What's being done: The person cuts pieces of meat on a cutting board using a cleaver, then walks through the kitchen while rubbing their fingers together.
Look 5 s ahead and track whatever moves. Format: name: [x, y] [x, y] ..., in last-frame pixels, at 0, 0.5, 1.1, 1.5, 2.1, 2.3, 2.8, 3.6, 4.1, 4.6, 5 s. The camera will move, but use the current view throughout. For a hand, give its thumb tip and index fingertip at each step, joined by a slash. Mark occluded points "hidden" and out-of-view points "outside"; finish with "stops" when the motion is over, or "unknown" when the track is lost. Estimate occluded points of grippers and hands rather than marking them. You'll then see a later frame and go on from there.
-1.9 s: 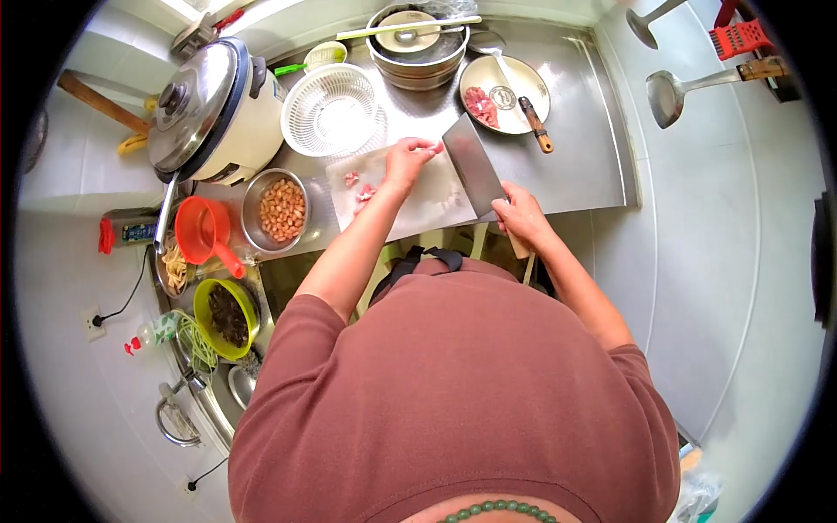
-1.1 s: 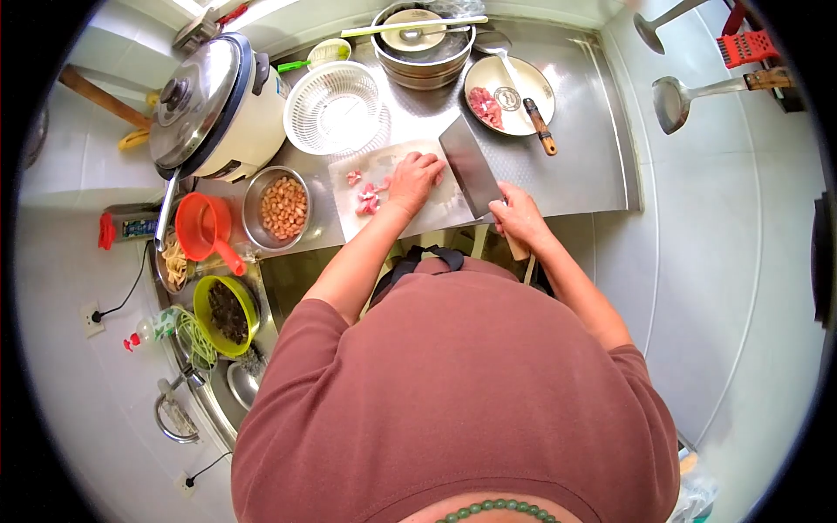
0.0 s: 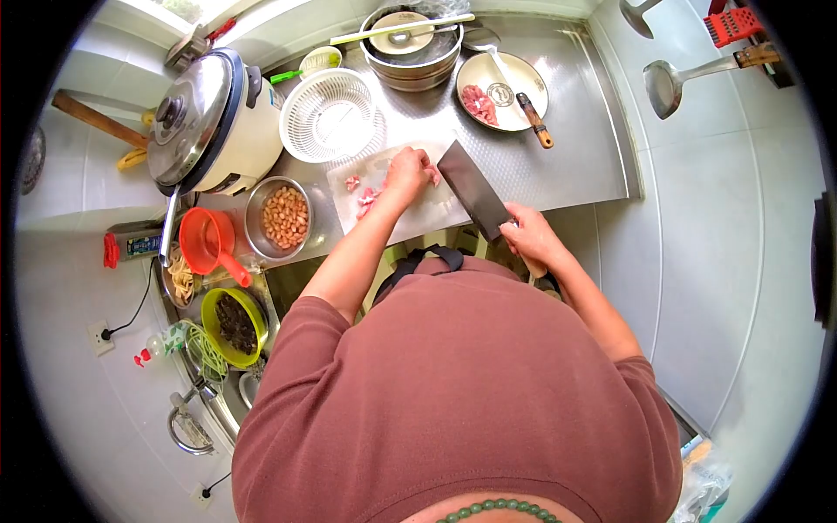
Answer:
steel cleaver with wooden handle: [477, 195] [476, 194] [477, 195] [480, 196] [466, 194] [461, 196] [448, 196] [442, 163] [445, 183] [442, 182] [427, 149]
left hand: [428, 170]/[422, 166] [429, 166]/[426, 163] [414, 161]/[417, 156] [425, 170]/[424, 164] [433, 182]/[433, 178] [432, 182]/[432, 179] [431, 181]/[434, 176] [410, 167]/[417, 161] [425, 178]/[426, 172] stops
right hand: [506, 229]/[496, 217] [503, 223]/[498, 217] [504, 226]/[494, 218] [506, 227]/[497, 217] [487, 228]/[482, 220] [480, 230]/[477, 222] [459, 234]/[467, 227] [457, 196]/[462, 192] [464, 219]/[467, 211] [457, 219]/[464, 215] [444, 186]/[450, 182]

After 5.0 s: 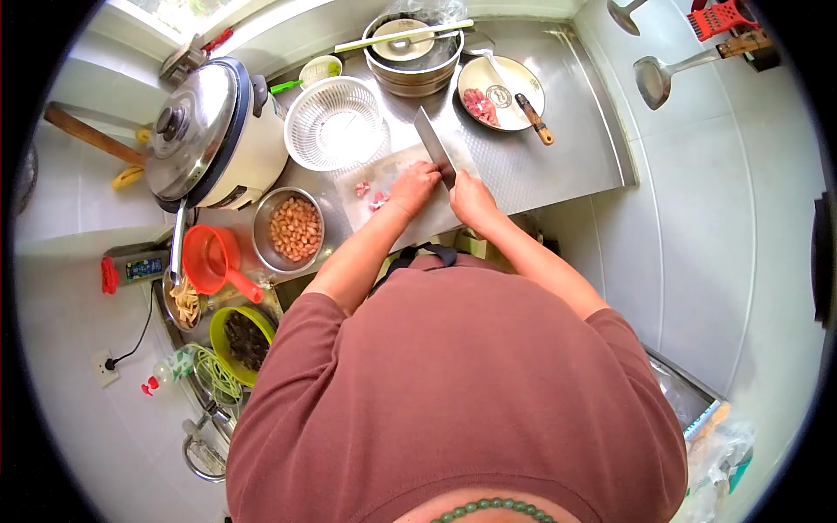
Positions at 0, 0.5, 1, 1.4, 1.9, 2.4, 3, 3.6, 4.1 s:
steel cleaver with wooden handle: [437, 152] [455, 177] [446, 187] [461, 177] [452, 182] [456, 182] [444, 187] [453, 184] [454, 182]
strip of raw pink meat: [434, 173] [432, 171] [393, 222] [393, 222] [393, 222] [393, 222] [393, 222] [393, 222] hidden
raw pink meat pieces: [378, 200] [378, 200] [378, 200] [378, 200] [397, 192] [423, 167] [384, 199] [394, 180] [418, 171]
left hand: [433, 183]/[438, 177] [423, 172]/[429, 158] [386, 180]/[397, 163] [376, 189]/[383, 186] [400, 188]/[392, 192] [398, 171]/[401, 163] [391, 197]/[374, 203] [391, 180]/[399, 183] [421, 167]/[423, 167]
right hand: [456, 187]/[461, 183] [475, 206]/[476, 202] [474, 215]/[473, 209] [483, 208]/[483, 200] [478, 213]/[477, 203] [478, 215]/[477, 205] [472, 215]/[471, 209] [477, 215]/[478, 202] [478, 214]/[478, 203]

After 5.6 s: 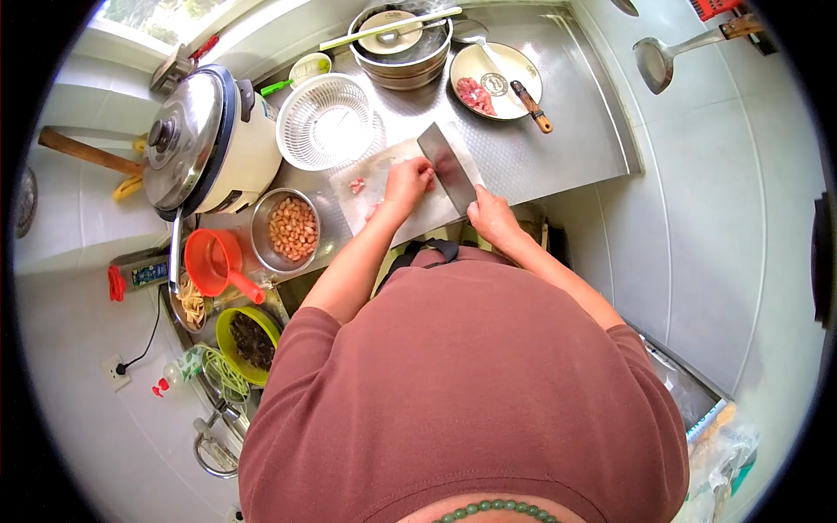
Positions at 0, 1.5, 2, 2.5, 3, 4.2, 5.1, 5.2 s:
steel cleaver with wooden handle: [449, 171] [446, 173] [443, 175] [440, 176] [424, 158] [441, 183] [449, 188] [449, 188]
left hand: [428, 174]/[429, 173] [422, 177]/[428, 169] [422, 181]/[423, 172] [426, 179]/[426, 173] [425, 177]/[427, 171] [422, 180]/[423, 176] [403, 174]/[404, 168] [404, 175]/[405, 168]
right hand: [474, 204]/[476, 193] [469, 208]/[471, 194] [470, 211]/[468, 196] [466, 212]/[467, 202] [449, 192]/[453, 180] [470, 216]/[474, 216] [478, 221]/[480, 220] [478, 222]/[481, 221]

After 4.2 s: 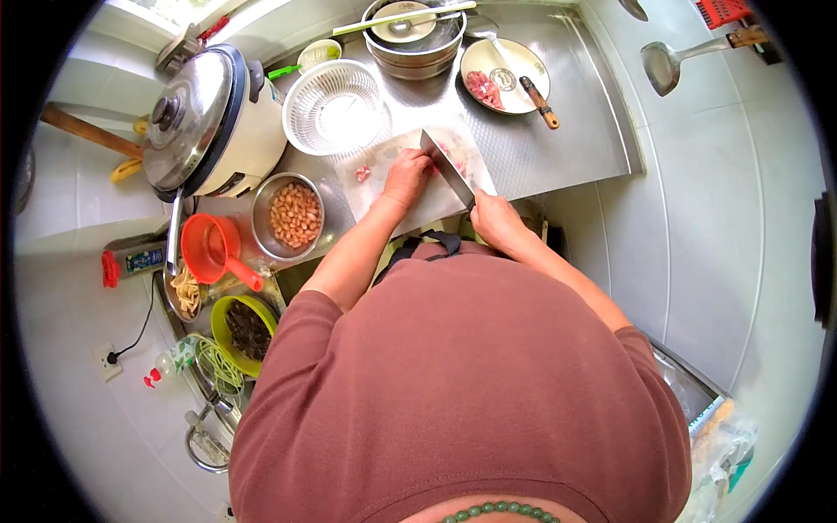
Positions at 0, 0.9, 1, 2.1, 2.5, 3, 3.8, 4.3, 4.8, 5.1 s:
steel cleaver with wooden handle: [450, 173] [457, 178] [458, 177] [433, 160] [441, 167] [450, 172] [444, 174] [460, 182] [464, 191] [494, 176]
raw pink meat pieces: hidden [427, 164] [427, 164] [446, 157] [446, 157] [446, 157] [447, 157] [444, 153] [452, 160] [441, 156]
left hand: [429, 170]/[431, 166] [411, 162]/[412, 157] [412, 163]/[413, 157] [425, 173]/[427, 168] [424, 173]/[427, 170] [406, 170]/[409, 163] [373, 172]/[377, 163] [441, 176]/[457, 168] [437, 157]/[452, 152] [412, 161]/[418, 139]
right hand: [477, 207]/[482, 207] [486, 212]/[487, 211] [486, 212]/[488, 212] [459, 194]/[462, 193] [468, 200]/[469, 194] [481, 209]/[481, 201] [490, 199]/[476, 186] [492, 197]/[471, 187] [503, 209]/[484, 199] [513, 219]/[508, 203]

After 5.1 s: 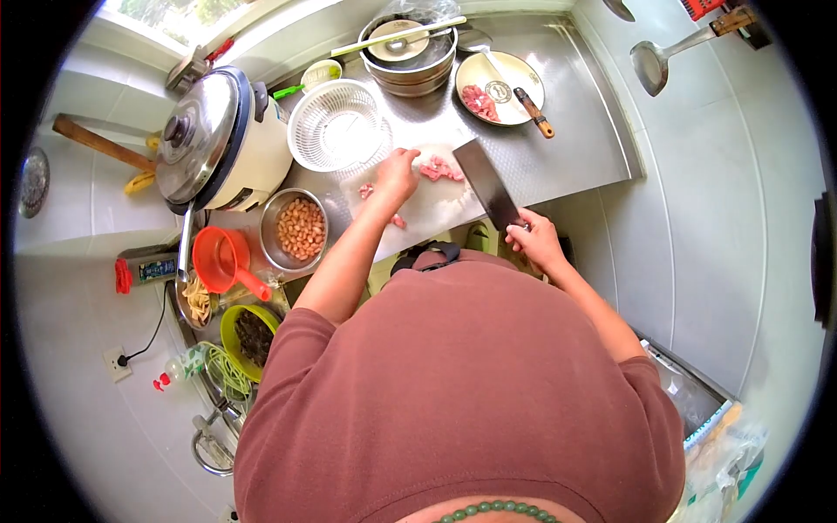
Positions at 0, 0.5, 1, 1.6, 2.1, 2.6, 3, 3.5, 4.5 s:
steel cleaver with wooden handle: [489, 187] [489, 194] [462, 185] [493, 135] [504, 102] [503, 97] [511, 102] [519, 107] [530, 122]
raw pink meat pieces: [439, 170] [443, 170] [435, 169] [464, 115] [477, 87] [469, 87] [471, 90] [473, 93] [477, 99]
left hand: [411, 175]/[417, 154] [433, 179]/[438, 163] [440, 176]/[435, 162] [470, 120]/[456, 104] [469, 99]/[474, 80] [478, 111]/[485, 88] [474, 119]/[480, 93] [471, 119]/[482, 98] [472, 133]/[484, 109]
right hand: [509, 229]/[504, 213] [503, 225]/[501, 224] [475, 215]/[474, 215] [503, 169]/[503, 168] [509, 127]/[507, 126] [508, 123]/[507, 123] [519, 128]/[516, 126] [528, 139]/[525, 135] [538, 156]/[535, 151]

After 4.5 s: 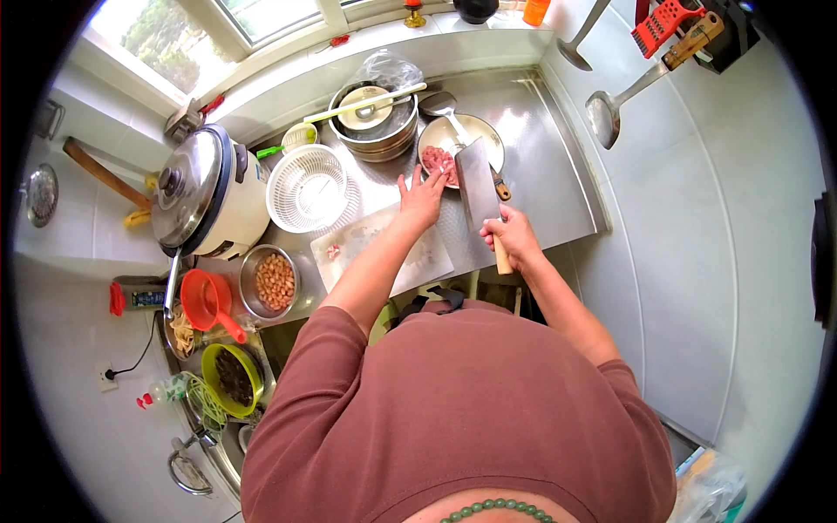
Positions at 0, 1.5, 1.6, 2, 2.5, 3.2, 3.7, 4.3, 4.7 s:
steel cleaver with wooden handle: [479, 188] [406, 232] [407, 233] [411, 234] [407, 235] [425, 236] [433, 236] [425, 239] [421, 237]
strip of raw pink meat: hidden [356, 277] [356, 277] [356, 277] [362, 276] [384, 237] [401, 236] stops
left hand: [430, 199]/[443, 175] [330, 251]/[329, 247] [330, 251]/[329, 246] [339, 269]/[342, 261] [353, 266]/[350, 265] [386, 238]/[379, 237] [404, 238]/[392, 238] [401, 253]/[404, 240] [400, 255]/[405, 238]
right hand: [485, 222]/[484, 217] [424, 263]/[425, 257] [425, 263]/[426, 257] [427, 263]/[428, 259] [425, 264]/[424, 255] [440, 266]/[440, 255] [448, 268]/[444, 260] [442, 270]/[439, 261] [440, 269]/[436, 259]

